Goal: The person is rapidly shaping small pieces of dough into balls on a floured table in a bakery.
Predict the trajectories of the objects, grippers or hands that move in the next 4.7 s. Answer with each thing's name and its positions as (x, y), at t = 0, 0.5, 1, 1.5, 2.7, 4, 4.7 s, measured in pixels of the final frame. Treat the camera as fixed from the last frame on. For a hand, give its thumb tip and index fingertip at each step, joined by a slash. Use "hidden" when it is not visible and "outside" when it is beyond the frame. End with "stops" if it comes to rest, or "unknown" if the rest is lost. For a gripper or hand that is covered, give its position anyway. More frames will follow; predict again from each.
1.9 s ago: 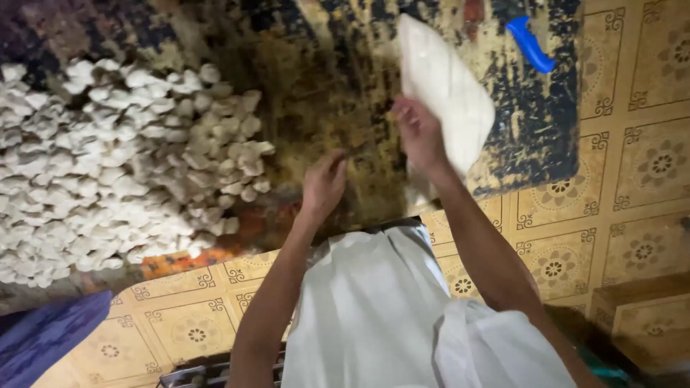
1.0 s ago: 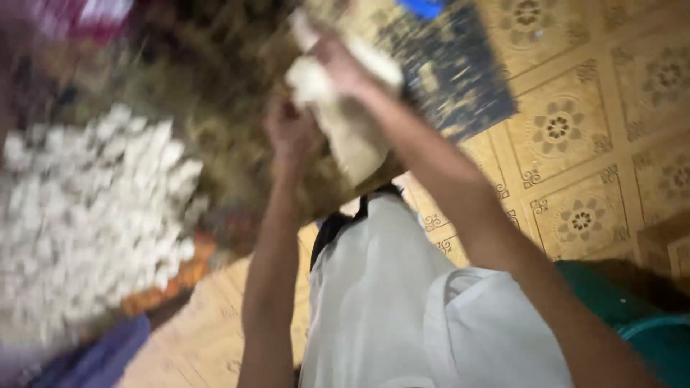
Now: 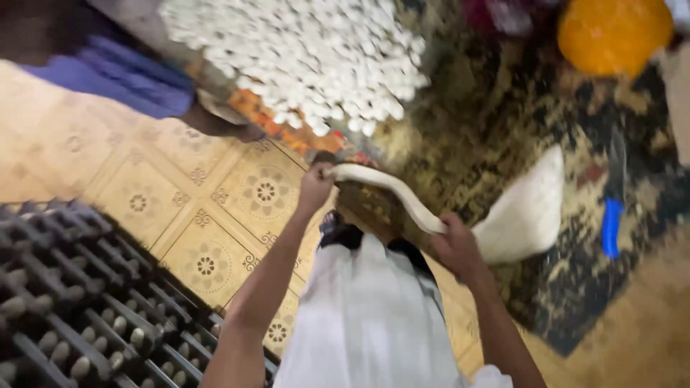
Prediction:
long dough strip: (390, 185) (425, 194) (420, 196) (423, 192) (431, 191) (436, 203) (438, 203)
left hand: (334, 175)/(330, 166) (357, 180)/(358, 201) (332, 147)/(335, 156) (348, 182)/(349, 199) (346, 140)/(346, 156) (358, 164)/(351, 146) (337, 141)/(318, 127)
right hand: (433, 237)/(437, 221) (341, 222)/(347, 188) (341, 205)/(350, 199) (344, 205)/(350, 197) (358, 182)/(359, 178) (361, 183)/(366, 165) (358, 188)/(355, 177)

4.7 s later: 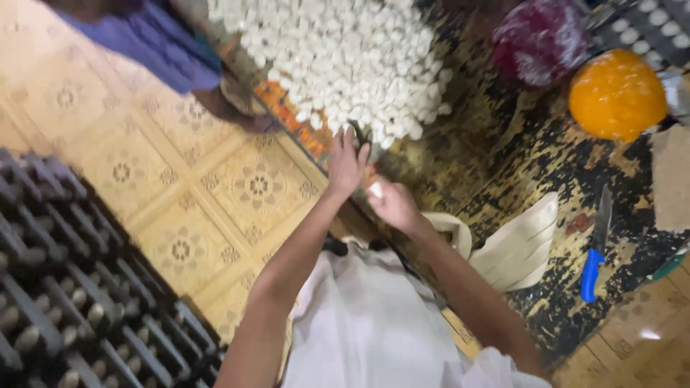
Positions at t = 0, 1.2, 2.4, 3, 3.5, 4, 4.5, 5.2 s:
long dough strip: (447, 223) (436, 225) (448, 235) (443, 240) (438, 235) (440, 244) (373, 200) (374, 204)
left hand: (366, 145)/(349, 128) (379, 189)/(370, 207) (386, 170)/(383, 162) (368, 141)/(353, 137) (382, 187)/(372, 204) (384, 202)/(383, 202) (365, 154)/(351, 144) (375, 149)/(362, 148)
right hand: (372, 194)/(371, 183) (370, 212)/(377, 201) (375, 192)/(379, 173) (365, 203)/(368, 198) (374, 208)/(380, 210) (381, 215)/(378, 195) (366, 201)/(375, 200) (365, 208)/(373, 205)

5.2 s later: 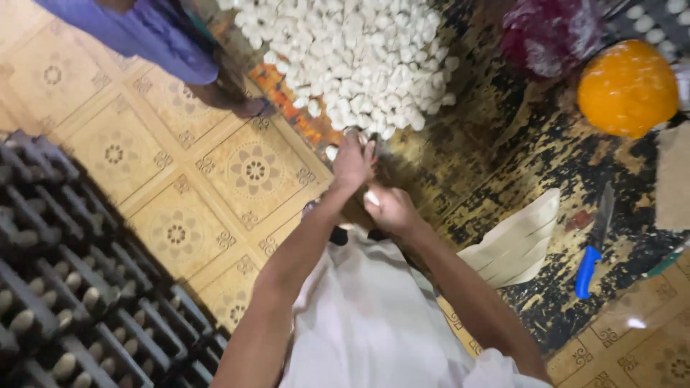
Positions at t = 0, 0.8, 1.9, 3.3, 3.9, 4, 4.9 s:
long dough strip: (372, 198) (378, 191) (400, 248) (378, 203) stops
left hand: (374, 142)/(360, 139) (373, 143)/(361, 137) (391, 203)/(389, 202) (365, 158)/(366, 162) (387, 174)/(380, 196) (382, 167)/(376, 181) (380, 169)/(373, 185)
right hand: (363, 202)/(370, 199) (371, 199)/(378, 192) (372, 213)/(383, 195) (368, 208)/(373, 201) (372, 200)/(376, 196) (368, 193)/(377, 197) (374, 202)/(382, 204)

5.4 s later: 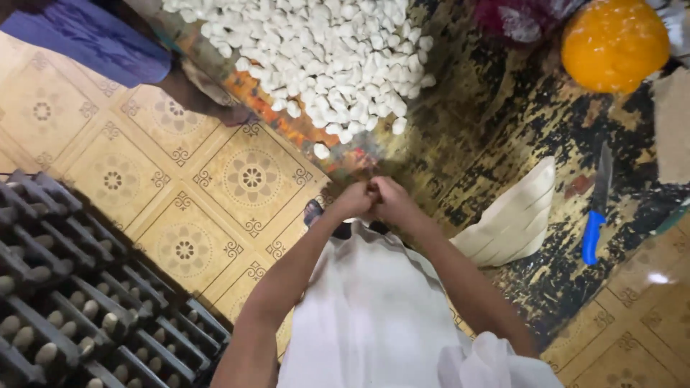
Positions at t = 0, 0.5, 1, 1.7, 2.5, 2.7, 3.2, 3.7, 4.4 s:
long dough strip: (372, 194) (373, 199) (384, 178) (378, 201) (370, 192) (342, 180) (379, 190) (464, 225) hidden
left hand: (377, 194)/(375, 201) (378, 177)/(368, 197) (374, 158)/(371, 142) (379, 169)/(372, 192) (376, 170)/(364, 188) (347, 146)/(337, 165) (369, 185)/(371, 181) (462, 227)/(459, 223) (553, 180)/(572, 171)
right hand: (370, 207)/(370, 183) (368, 206)/(375, 207) (366, 192)/(377, 169) (368, 204)/(377, 207) (369, 198)/(376, 193) (339, 186)/(344, 190) (380, 184)/(391, 175) (529, 231)/(536, 219) (556, 206)/(572, 192)

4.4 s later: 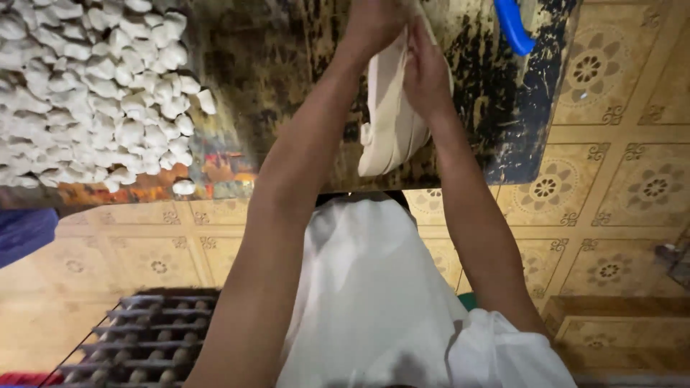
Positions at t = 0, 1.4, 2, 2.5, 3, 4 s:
long dough strip: (385, 81) (308, 171) (290, 166) (310, 174) (331, 167) (315, 189)
left hand: (393, 11)/outside (288, 208)/(267, 182) (198, 170)/(169, 148) (243, 208)/(235, 193) (253, 206)/(277, 217) (237, 212)/(255, 211)
right hand: (412, 51)/(417, 14) (368, 149)/(355, 114) (246, 168)/(246, 132) (256, 224)/(244, 204) (268, 233)/(277, 227) (256, 263)/(222, 223)

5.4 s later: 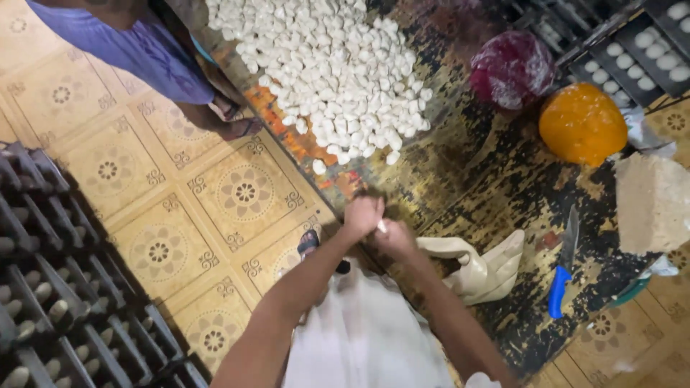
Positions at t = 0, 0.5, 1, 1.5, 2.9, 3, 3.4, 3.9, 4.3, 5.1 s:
long dough strip: (442, 246) (442, 246) (456, 249) (446, 250) (447, 249) (447, 249) (452, 255) (445, 254) (456, 259) (460, 261)
left hand: (384, 202)/(377, 215) (380, 209)/(371, 217) (402, 179)/(394, 189) (395, 206)/(394, 217) (391, 216)/(380, 222) (397, 213)/(387, 228) (398, 171)/(384, 154) (393, 211)/(387, 221) (404, 198)/(402, 184) (416, 214)/(416, 218)
right hand: (378, 232)/(380, 232) (374, 230)/(381, 208) (400, 223)/(398, 220) (382, 235)/(390, 236) (387, 233)/(392, 215) (383, 220)/(386, 222) (386, 224)/(387, 220) (381, 229)/(384, 230) (399, 221)/(408, 201) (401, 224)/(405, 209)

